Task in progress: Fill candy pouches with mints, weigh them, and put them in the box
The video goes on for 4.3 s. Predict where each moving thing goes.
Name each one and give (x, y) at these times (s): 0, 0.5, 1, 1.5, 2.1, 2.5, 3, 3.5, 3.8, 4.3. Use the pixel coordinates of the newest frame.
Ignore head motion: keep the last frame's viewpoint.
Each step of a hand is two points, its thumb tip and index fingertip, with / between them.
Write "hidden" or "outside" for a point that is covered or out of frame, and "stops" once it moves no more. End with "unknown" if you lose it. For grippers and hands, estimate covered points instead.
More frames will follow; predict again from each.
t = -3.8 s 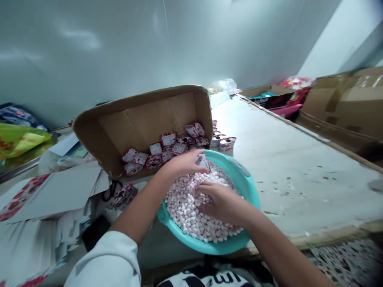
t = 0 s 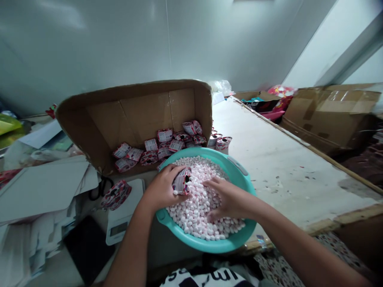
right hand: (209, 221)/(200, 184) (201, 188)/(194, 180) (206, 205)/(193, 173) (214, 206)/(200, 187) (198, 185)/(188, 175) (214, 220)/(198, 179) (217, 193)/(202, 193) (194, 185)/(188, 175) (192, 181)/(186, 171) (192, 177)/(186, 172)

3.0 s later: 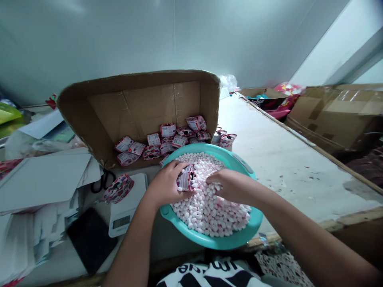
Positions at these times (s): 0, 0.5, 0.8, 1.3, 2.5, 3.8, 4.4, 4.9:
red and white candy pouch: (186, 179) (186, 178) (185, 176) (185, 176) (184, 173) (187, 176) (189, 168) (170, 157)
left hand: (197, 193)/(191, 164) (195, 193)/(192, 163) (195, 190)/(190, 161) (197, 190)/(189, 162) (195, 189)/(187, 160) (195, 189)/(191, 167) (186, 176)/(184, 163) (169, 161)/(160, 150)
right hand: (221, 189)/(206, 188) (199, 181)/(193, 170) (197, 177)/(191, 166) (198, 172)/(191, 167) (193, 174)/(191, 170) (197, 179)/(187, 166) (197, 173)/(193, 161) (193, 193)/(188, 170)

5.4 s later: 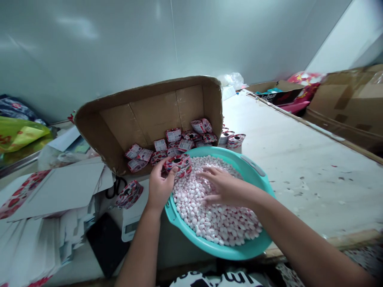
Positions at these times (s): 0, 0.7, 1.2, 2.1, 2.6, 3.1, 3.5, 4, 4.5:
red and white candy pouch: (177, 167) (186, 175) (186, 172) (182, 175) (185, 173) (185, 173) (184, 175) (187, 172) (182, 172)
left hand: (176, 167)/(171, 159) (187, 180)/(188, 168) (187, 178)/(185, 167) (186, 180)/(188, 169) (188, 178)/(187, 167) (187, 178)/(187, 167) (188, 179)/(188, 167) (187, 179)/(187, 168) (178, 175)/(175, 164)
right hand: (203, 202)/(195, 177) (196, 172)/(188, 172) (202, 186)/(193, 163) (192, 170)/(195, 170) (202, 166)/(197, 169) (197, 168)/(192, 171) (194, 170)/(189, 173) (191, 169)/(191, 159) (190, 180)/(186, 159)

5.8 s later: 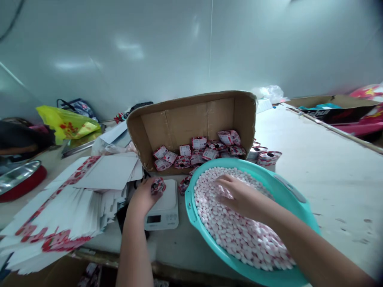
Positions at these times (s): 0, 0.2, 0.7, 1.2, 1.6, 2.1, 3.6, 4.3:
red and white candy pouch: (158, 187) (158, 178) (227, 185) (214, 160) (211, 168) (211, 171) (210, 168) (209, 167)
left hand: (161, 192)/(158, 179) (163, 181)/(160, 173) (224, 190)/(232, 177) (220, 177)/(203, 157) (217, 179)/(203, 162) (221, 179)/(203, 161) (221, 182)/(200, 154) (213, 177)/(200, 156)
right hand: (219, 197)/(213, 189) (218, 188)/(213, 177) (226, 169)/(226, 171) (218, 153)/(215, 148) (210, 159)/(209, 152) unknown

